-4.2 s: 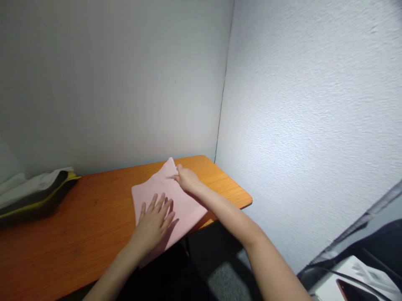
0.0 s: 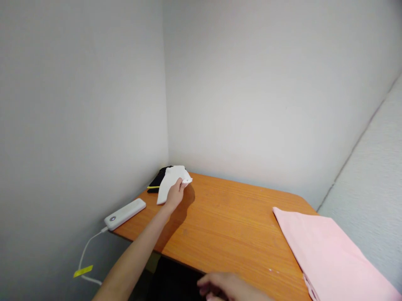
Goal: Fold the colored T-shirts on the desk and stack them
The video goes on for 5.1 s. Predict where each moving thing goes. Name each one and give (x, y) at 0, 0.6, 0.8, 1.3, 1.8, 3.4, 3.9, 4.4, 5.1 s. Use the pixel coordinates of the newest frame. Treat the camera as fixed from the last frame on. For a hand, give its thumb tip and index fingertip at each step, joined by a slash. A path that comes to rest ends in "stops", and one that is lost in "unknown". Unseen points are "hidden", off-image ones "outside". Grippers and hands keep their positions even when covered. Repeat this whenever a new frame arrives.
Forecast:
white T-shirt: (173, 181) (217, 258) (218, 259) (225, 251) (230, 256) (232, 243) (220, 232) (226, 223) (226, 225)
left hand: (186, 185)/(187, 186) (217, 219)/(218, 227) (223, 217)/(224, 224) (213, 220)/(214, 214) (218, 232)/(214, 223) (179, 149)/(176, 145) (204, 192)/(201, 186) (213, 189)/(210, 183) unknown
right hand: (212, 281)/(205, 269) (228, 239)/(228, 223) (227, 240)/(225, 227) (240, 227)/(236, 225) (223, 241)/(227, 249) (292, 210)/(296, 202) (238, 201)/(242, 196) (246, 201)/(251, 195) unknown

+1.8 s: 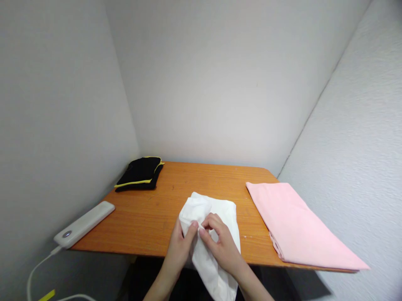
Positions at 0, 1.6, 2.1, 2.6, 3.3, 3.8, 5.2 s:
white T-shirt: (210, 238) (211, 228) (201, 214) (206, 205) (206, 206) (206, 207) (205, 209)
left hand: (196, 222)/(193, 212) (143, 138)/(139, 132) (183, 180)/(179, 175) (192, 175)/(188, 170) unknown
right hand: (201, 230)/(206, 237) (262, 185)/(265, 177) (216, 183)/(219, 177) (223, 181)/(227, 175) unknown

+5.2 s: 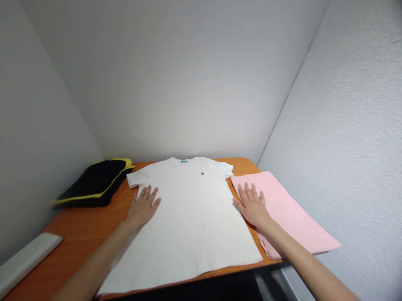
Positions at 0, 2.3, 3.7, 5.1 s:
white T-shirt: (187, 213) (188, 219) (163, 226) (183, 215)
left hand: (159, 199)/(157, 189) (232, 258)/(226, 247) (87, 293)/(91, 290) (147, 250)/(146, 249)
right hand: (234, 201)/(239, 188) (225, 152)/(225, 150) (137, 166)/(141, 165) (175, 173)/(177, 166)

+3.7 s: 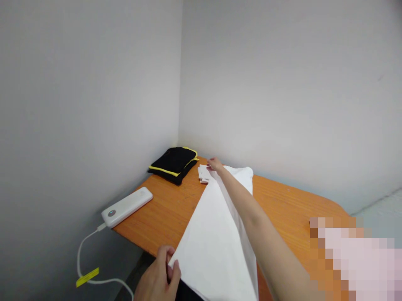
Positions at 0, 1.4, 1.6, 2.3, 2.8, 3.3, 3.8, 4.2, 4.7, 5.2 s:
white T-shirt: (220, 230) (239, 230) (231, 227) (231, 218) (229, 216) (230, 216) (236, 221) (238, 223) (236, 224) (244, 241)
left hand: (175, 258)/(175, 256) (221, 252)/(216, 248) (217, 202)/(214, 204) (213, 181)/(211, 181) (214, 173)/(211, 171) unknown
right hand: (206, 160)/(208, 160) (237, 180)/(239, 174) (235, 180)/(238, 174) (246, 177)/(245, 172) (241, 178)/(242, 176) (230, 190)/(238, 175) (240, 187)/(241, 177) (260, 179)/(259, 184) (251, 185)/(253, 186) (254, 206)/(256, 195)

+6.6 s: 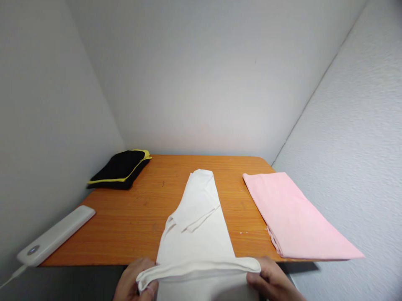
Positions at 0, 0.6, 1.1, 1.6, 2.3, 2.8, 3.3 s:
white T-shirt: (197, 238) (196, 206) (197, 208) (197, 207) (199, 223) (204, 221) (279, 210)
left hand: (153, 279)/(157, 278) (181, 173)/(179, 178) (182, 184)/(181, 179) (195, 217)/(196, 200) (190, 195)/(184, 188) (196, 195)/(185, 199) (264, 163)/(251, 162)
right hand: (246, 275)/(238, 290) (217, 175)/(215, 180) (215, 185)/(219, 178) (195, 213)/(201, 196) (222, 226)/(226, 218) (230, 251)/(236, 243) (344, 231)/(354, 232)

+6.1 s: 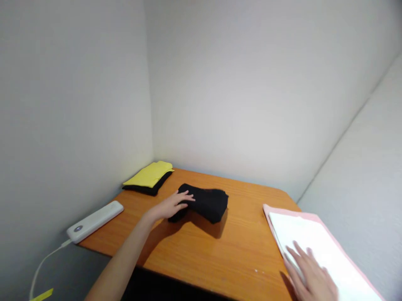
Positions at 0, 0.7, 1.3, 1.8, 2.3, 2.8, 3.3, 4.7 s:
black T-shirt with heart print: (200, 203) (206, 233) outside (217, 238) (211, 230) (215, 224) (214, 223) (205, 237)
left hand: (186, 204)/(194, 200) (220, 243)/(217, 243) (169, 214)/(166, 201) (180, 177)/(180, 173) (197, 207)/(196, 196) (178, 199)/(176, 198) (180, 205)/(178, 209) outside/(258, 276)

